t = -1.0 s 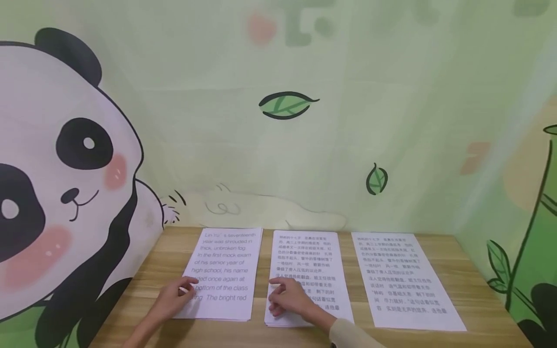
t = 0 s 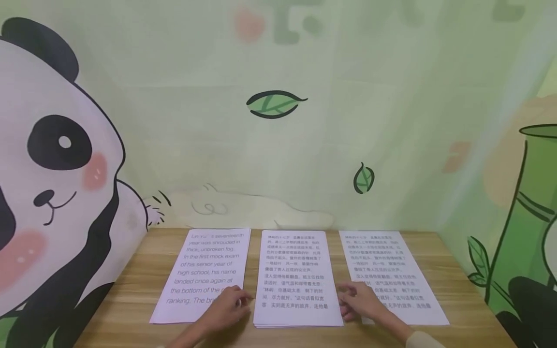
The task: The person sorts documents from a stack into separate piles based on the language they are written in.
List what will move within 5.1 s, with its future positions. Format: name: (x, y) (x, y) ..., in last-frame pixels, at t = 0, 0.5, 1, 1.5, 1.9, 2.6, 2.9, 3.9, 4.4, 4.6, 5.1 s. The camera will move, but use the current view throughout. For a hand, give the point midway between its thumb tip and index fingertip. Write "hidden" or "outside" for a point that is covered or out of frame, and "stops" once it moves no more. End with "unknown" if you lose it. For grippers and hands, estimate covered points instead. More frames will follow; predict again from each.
sheet with Chinese text: (296, 275) (296, 275) (296, 276) (297, 276) (296, 275) (299, 267) (310, 265) (354, 264) (381, 266) (386, 269) (388, 271)
left hand: (251, 294) (256, 298) (256, 295) (258, 292) (257, 292) (260, 296) (271, 296) (318, 292) (343, 291) (352, 293) (355, 292)
right hand: (331, 282) (329, 288) (327, 287) (327, 288) (327, 290) (332, 289) (342, 288) (387, 285) (410, 286) (417, 285) (419, 288)

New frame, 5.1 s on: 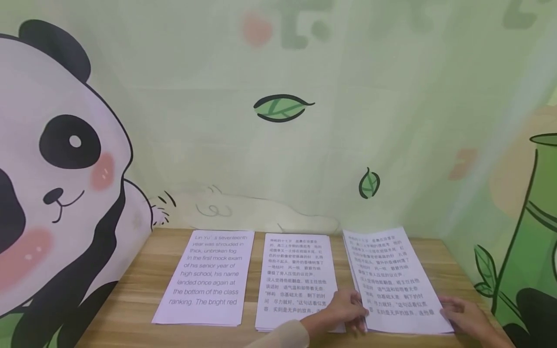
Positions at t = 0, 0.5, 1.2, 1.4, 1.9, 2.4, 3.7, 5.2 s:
sheet with Chinese text: (299, 277) (299, 277) (299, 277) (299, 277) (299, 277) (299, 277) (299, 279) (308, 260)
left hand: (358, 299) (359, 300) (351, 295) (335, 286) (275, 278) (252, 289) (265, 290) (268, 286)
right hand: (424, 296) (426, 299) (425, 298) (411, 293) (366, 291) (335, 295) (326, 290) (341, 288)

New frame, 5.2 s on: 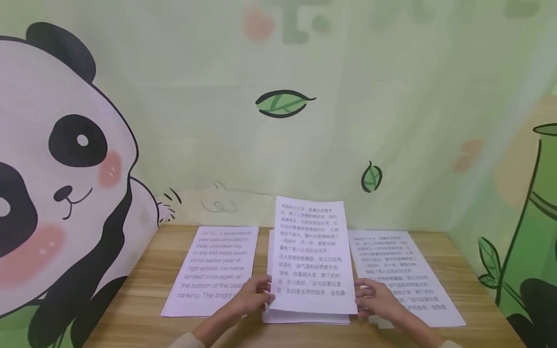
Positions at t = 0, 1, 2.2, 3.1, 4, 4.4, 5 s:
sheet with Chinese text: (312, 254) (348, 256) (398, 271) stops
left hand: (273, 281) (313, 287) (366, 297) (353, 289) (268, 281) (261, 288) (264, 292)
right hand: (345, 282) (385, 283) (436, 294) (437, 290) (375, 286) (347, 289) (338, 294)

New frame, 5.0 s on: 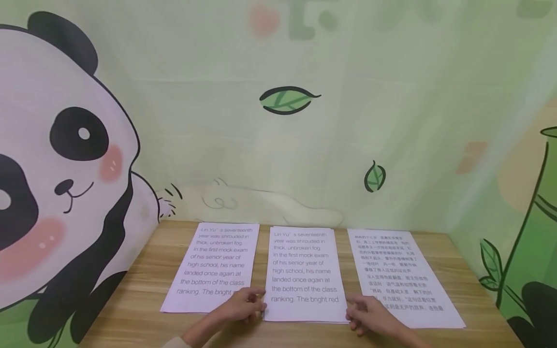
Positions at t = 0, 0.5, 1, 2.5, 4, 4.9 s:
sheet with English text: (304, 271) (304, 271) (304, 272) (299, 268) (254, 262) (215, 267)
left hand: (264, 290) (265, 287) (266, 283) (263, 294) (214, 288) (175, 287)
right hand: (338, 293) (338, 293) (336, 289) (331, 296) (285, 288) (244, 284)

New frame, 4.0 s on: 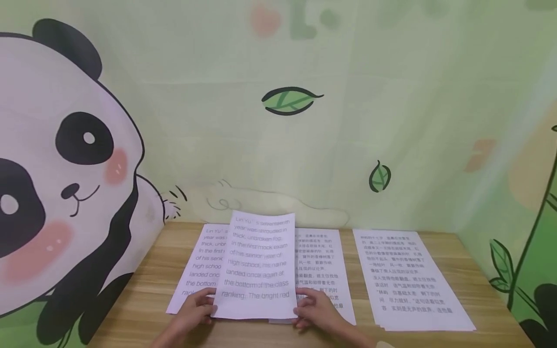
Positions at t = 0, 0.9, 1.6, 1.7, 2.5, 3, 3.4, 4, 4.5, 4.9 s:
sheet with English text: (259, 264) (219, 268) stops
left hand: (219, 289) (181, 288) (181, 287) (184, 286) (261, 288) (266, 291) (271, 289) (272, 287) (272, 283) (269, 279)
right hand: (290, 290) (249, 286) (257, 289) (261, 288) (325, 278) (345, 286) (340, 288) (340, 289) (339, 290) (337, 285)

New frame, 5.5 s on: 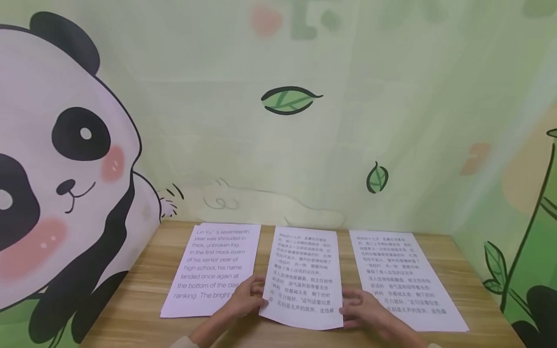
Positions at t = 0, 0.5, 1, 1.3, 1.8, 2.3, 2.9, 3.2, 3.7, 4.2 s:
sheet with Chinese text: (304, 276) (302, 275) (305, 270) (309, 266) (325, 266) (346, 267) (372, 268) (380, 269) (392, 271) (396, 275)
left hand: (264, 282) (268, 297) (269, 296) (273, 298) (289, 298) (308, 297) (332, 294) (343, 296) (357, 297) (358, 291)
right hand: (334, 291) (331, 295) (335, 291) (341, 289) (358, 291) (378, 294) (403, 293) (413, 292) (424, 289) (426, 290)

